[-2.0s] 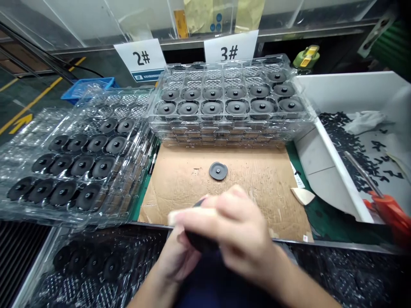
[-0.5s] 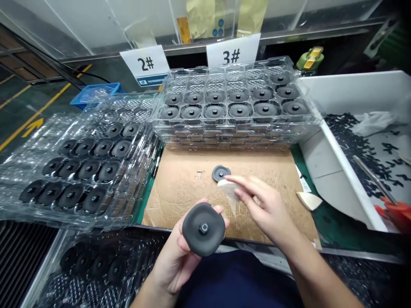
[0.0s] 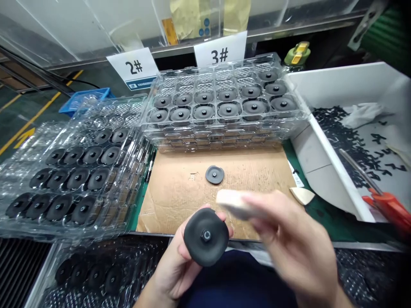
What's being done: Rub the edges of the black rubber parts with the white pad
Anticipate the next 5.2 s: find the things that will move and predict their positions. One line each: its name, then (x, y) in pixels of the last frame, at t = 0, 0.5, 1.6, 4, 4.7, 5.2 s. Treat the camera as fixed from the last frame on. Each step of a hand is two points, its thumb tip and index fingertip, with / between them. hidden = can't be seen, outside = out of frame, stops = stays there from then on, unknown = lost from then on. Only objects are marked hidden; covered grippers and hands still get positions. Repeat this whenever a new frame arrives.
black rubber disc part: (206, 237) (205, 228) (196, 213) (213, 232) (204, 215) (202, 224)
white wedge-shaped pad: (236, 204) (217, 224) (231, 210) (197, 218) (190, 224) (218, 221)
left hand: (191, 246)/(208, 210) (199, 242)/(202, 201) (183, 218)/(189, 193) (203, 234)/(211, 204) (193, 225)/(199, 200) (193, 232)/(199, 201)
right hand: (243, 219)/(230, 201) (230, 248)/(212, 219) (240, 208)/(231, 200) (229, 220)/(203, 218) (209, 240)/(190, 221) (223, 230)/(206, 217)

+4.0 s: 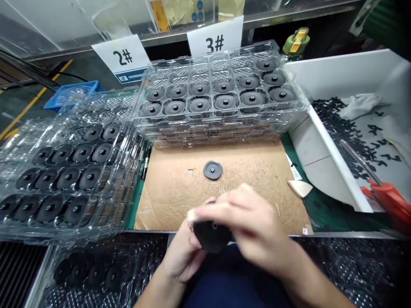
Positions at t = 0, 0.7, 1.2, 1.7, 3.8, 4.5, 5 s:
black rubber disc part: (213, 229) (203, 212) (200, 222) (201, 239) (199, 219) (192, 222) (194, 222)
white wedge-shaped pad: (195, 216) (187, 224) (217, 219) (176, 219) (173, 231) (231, 199) (230, 201)
left hand: (202, 233)/(210, 200) (192, 223)/(197, 197) (192, 231)/(198, 198) (193, 240)/(207, 205) (192, 234)/(197, 201) (169, 230)/(190, 198) (169, 229)/(193, 198)
right hand: (229, 217)/(202, 216) (208, 239)/(187, 220) (223, 228)/(204, 215) (211, 220)/(186, 214) (201, 254)/(179, 231) (234, 200)/(227, 191) (233, 202)/(226, 193)

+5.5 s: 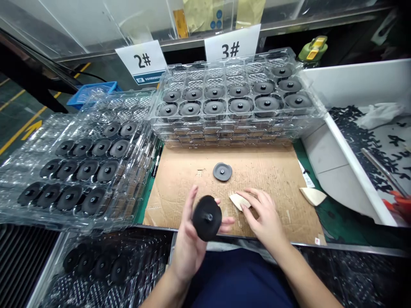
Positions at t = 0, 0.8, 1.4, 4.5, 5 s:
black rubber disc part: (207, 218) (223, 242) (229, 241) hidden outside
left hand: (198, 229)/(197, 194) (234, 268)/(205, 196) (238, 269)/(205, 199) unknown
right hand: (244, 205)/(237, 194) (235, 254)/(224, 237) (253, 258)/(254, 252) (270, 254)/(253, 243) outside

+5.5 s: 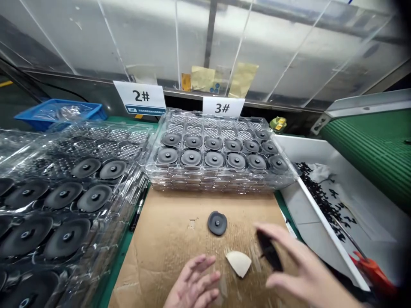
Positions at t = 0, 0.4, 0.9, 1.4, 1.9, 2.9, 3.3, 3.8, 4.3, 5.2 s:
black rubber disc part: (268, 252) (232, 306) outside (232, 300) outside outside outside outside outside outside
white wedge-shaped pad: (239, 263) (239, 263) (236, 257) (246, 271) outside (237, 291) (246, 266) (237, 276) (232, 277) (231, 277)
left hand: (198, 292)/(204, 256) outside/(218, 270) outside/(195, 269) (212, 301)/(207, 260) outside/(210, 263) outside/(235, 288) outside/(235, 283) outside/(233, 283) outside/(233, 285) outside/(230, 281)
right hand: (269, 275)/(260, 225) outside/(219, 271) (243, 263)/(234, 248) (247, 284)/(236, 266) outside (265, 305)/(244, 298) (250, 267)/(240, 256) (243, 274)/(231, 263) (239, 280)/(226, 267) (237, 280)/(224, 267)

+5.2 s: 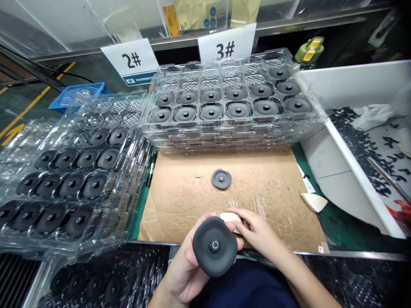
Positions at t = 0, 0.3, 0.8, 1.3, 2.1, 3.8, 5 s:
black rubber disc part: (215, 246) (215, 246) (213, 237) (213, 232) (201, 220) (214, 257) hidden
white wedge-shaped pad: (231, 220) (231, 219) (232, 215) (210, 234) (233, 229) (235, 201) (231, 282)
left hand: (197, 253)/(216, 216) (198, 252)/(216, 216) (191, 243)/(210, 213) (196, 235)/(207, 208) (184, 226)/(191, 198) (202, 252)/(220, 226) unknown
right hand: (236, 222)/(225, 212) (236, 219)/(227, 207) (237, 223)/(231, 205) (244, 235)/(227, 220) (237, 225)/(229, 216) (241, 205)/(228, 193) (252, 274)/(228, 292)

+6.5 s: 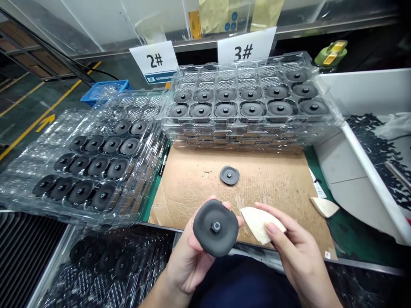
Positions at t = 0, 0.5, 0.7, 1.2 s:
white wedge-shaped pad: (261, 223) (252, 213) (266, 205) (207, 209)
left hand: (198, 238)/(212, 201) (200, 237)/(214, 203) (213, 236)/(218, 202) (216, 237)/(208, 201)
right hand: (265, 226)/(256, 207) (256, 214)/(249, 202) (265, 209)/(259, 193) (225, 231)/(211, 207)

